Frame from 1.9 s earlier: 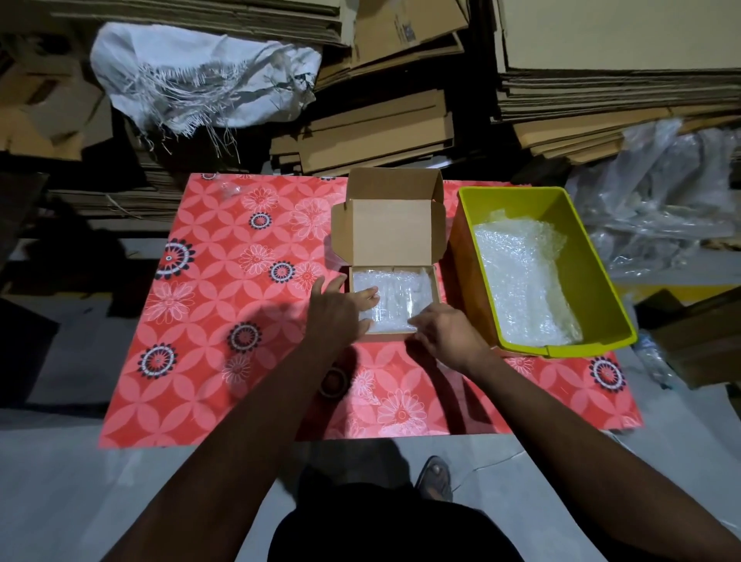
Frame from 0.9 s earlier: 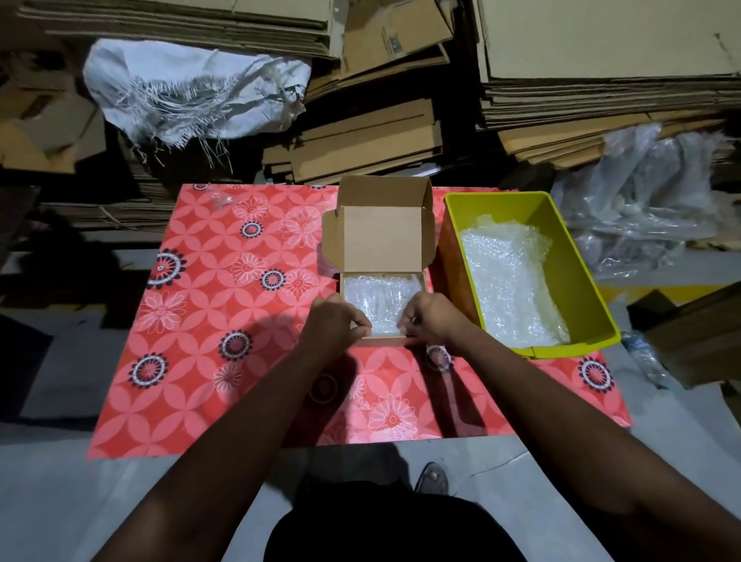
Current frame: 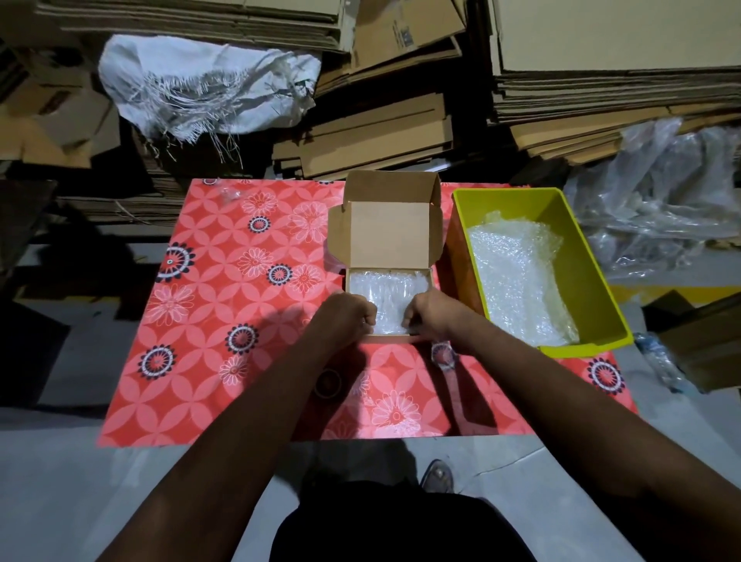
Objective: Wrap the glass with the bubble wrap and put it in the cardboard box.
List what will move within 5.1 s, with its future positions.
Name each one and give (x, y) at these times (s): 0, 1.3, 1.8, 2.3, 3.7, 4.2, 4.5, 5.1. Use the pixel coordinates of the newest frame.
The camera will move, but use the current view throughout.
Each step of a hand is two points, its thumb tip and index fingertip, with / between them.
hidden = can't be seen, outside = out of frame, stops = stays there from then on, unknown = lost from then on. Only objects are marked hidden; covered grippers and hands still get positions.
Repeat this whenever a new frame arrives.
left hand: (361, 330)/(368, 329) (348, 314)/(364, 300) (342, 314)/(358, 299) (343, 318)/(355, 306) (347, 320)/(366, 285) (391, 312)/(389, 275) (401, 318)/(392, 279) (435, 305)/(426, 253)
right hand: (415, 329)/(410, 329) (386, 330)/(386, 326) (379, 332)/(381, 328) (394, 332)/(388, 327) (414, 321)/(422, 297) (508, 289)/(517, 280) (506, 303)/(537, 287) (538, 258)/(568, 233)

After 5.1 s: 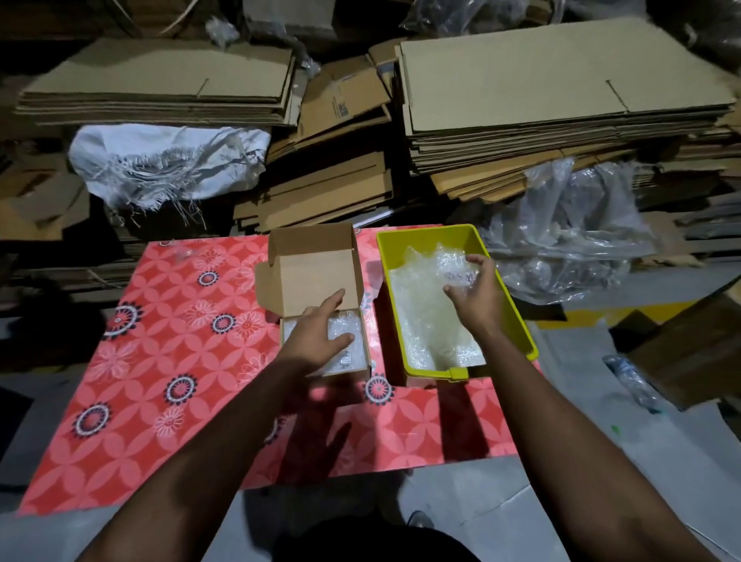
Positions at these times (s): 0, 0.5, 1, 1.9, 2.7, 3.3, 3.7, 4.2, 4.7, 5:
clear bubble wrap sheet: (435, 307) (426, 306) (333, 296) (307, 317) (314, 332) (326, 316) (326, 344) stops
left hand: (352, 337)/(342, 290) (364, 311)/(356, 275) (310, 310)/(308, 292) (272, 314)/(250, 282) (263, 307)/(262, 305) (266, 294)/(263, 295) (284, 349)/(267, 338) (292, 360)/(289, 330) (289, 382)/(276, 343) (280, 359)/(277, 351)
right hand: (445, 286)/(467, 261) (431, 276)/(424, 265) (345, 277)/(368, 250) (330, 313)/(330, 300) (340, 309)/(339, 300) (341, 322)/(356, 319) (361, 327)/(361, 310) (351, 344)/(344, 314) (361, 350)/(357, 312) (365, 338)/(359, 312)

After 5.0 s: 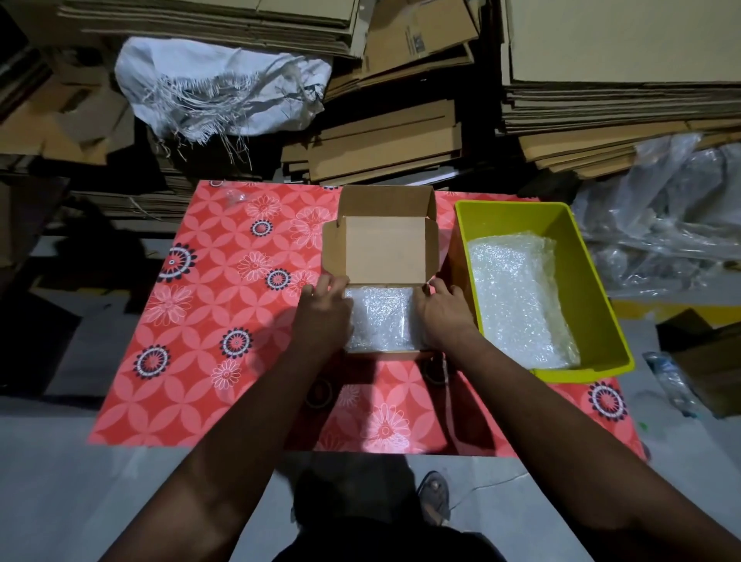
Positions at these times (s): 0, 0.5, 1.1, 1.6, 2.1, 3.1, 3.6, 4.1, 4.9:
clear bubble wrap sheet: (521, 301) (521, 301) (509, 297) (509, 292) (433, 358) (381, 328) (404, 313) (414, 297) (392, 306)
left hand: (341, 329)/(338, 320) (347, 355)/(336, 308) (388, 328)/(379, 292) (419, 295)/(422, 281) (402, 307)/(415, 308) (339, 308)/(341, 280) (340, 306)/(347, 309) (337, 270)/(344, 281) (345, 288)/(346, 300)
right hand: (432, 319)/(427, 288) (431, 310)/(423, 287) (500, 318)/(512, 306) (510, 255)/(500, 255) (424, 298)/(405, 331) (411, 320)/(405, 313) (445, 312)/(436, 299) (468, 261)/(447, 274) (436, 281)/(443, 258)

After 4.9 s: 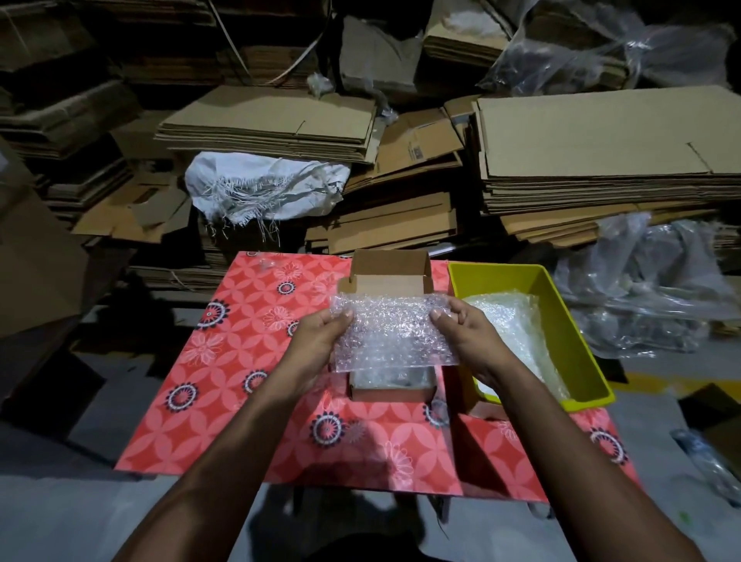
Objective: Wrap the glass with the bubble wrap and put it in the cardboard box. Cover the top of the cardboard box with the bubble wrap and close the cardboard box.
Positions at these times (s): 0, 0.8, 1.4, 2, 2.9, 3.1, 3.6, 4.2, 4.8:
clear bubble wrap sheet: (391, 331) (387, 357) (389, 360) (392, 362) (388, 366) (388, 366) stops
left hand: (354, 315)/(355, 326) (355, 360)/(354, 345) (355, 371)/(361, 352) (358, 395)/(359, 352) (359, 392)/(365, 345) (359, 387)/(370, 337) (363, 372)/(369, 343) (361, 374)/(370, 343) (337, 322)/(336, 310)
right hand: (425, 310)/(434, 298) (421, 356)/(417, 338) (421, 365)/(421, 359) (428, 363)/(427, 349) (413, 384)/(414, 344) (425, 380)/(408, 339) (423, 372)/(410, 346) (430, 391)/(404, 345) (434, 302)/(441, 299)

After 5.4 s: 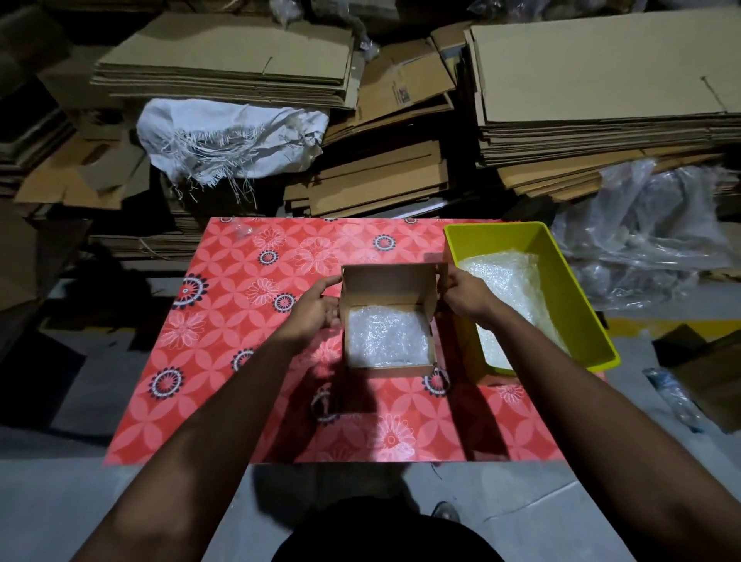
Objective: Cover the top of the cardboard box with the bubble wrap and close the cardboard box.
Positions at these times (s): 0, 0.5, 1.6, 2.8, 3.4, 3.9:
small brown cardboard box: (389, 319) (392, 339) (388, 358) (385, 348) (382, 342) (381, 338)
left hand: (324, 313)/(344, 284) (322, 348)/(345, 303) (318, 371)/(345, 334) (348, 373)/(346, 335) (342, 365)/(339, 326) (344, 365)/(341, 323)
right hand: (452, 296)/(431, 276) (452, 339)/(434, 292) (449, 389)/(428, 326) (425, 369)/(423, 334) (434, 314)/(425, 300) (431, 301)/(426, 298)

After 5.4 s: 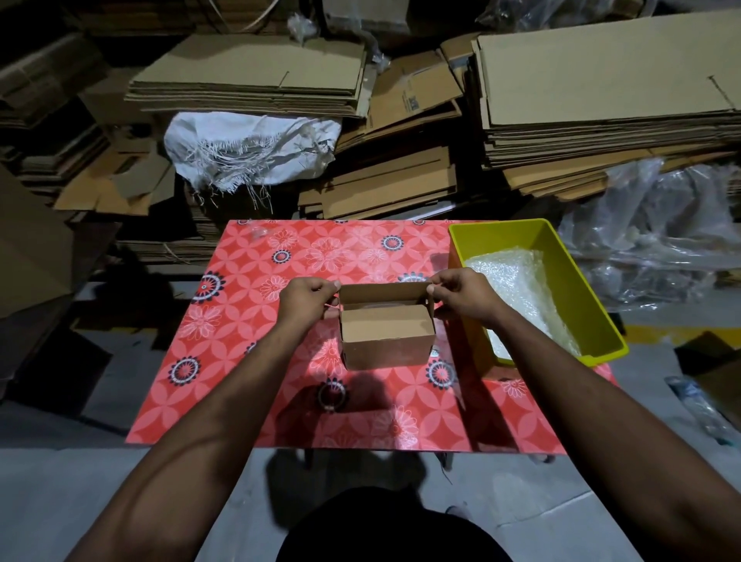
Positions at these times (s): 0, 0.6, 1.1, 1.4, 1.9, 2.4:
small brown cardboard box: (387, 327) (387, 334) (386, 335) (384, 322) (384, 328) (382, 305)
left hand: (337, 284)/(340, 293) (341, 341)/(342, 330) (341, 345)/(348, 320) (334, 348)/(344, 322) (369, 360)/(361, 357) (374, 344)/(360, 321)
right hand: (431, 291)/(430, 294) (432, 330)/(429, 320) (429, 333)/(421, 303) (427, 356)/(429, 332) (417, 360)/(403, 330) (408, 333)/(400, 302)

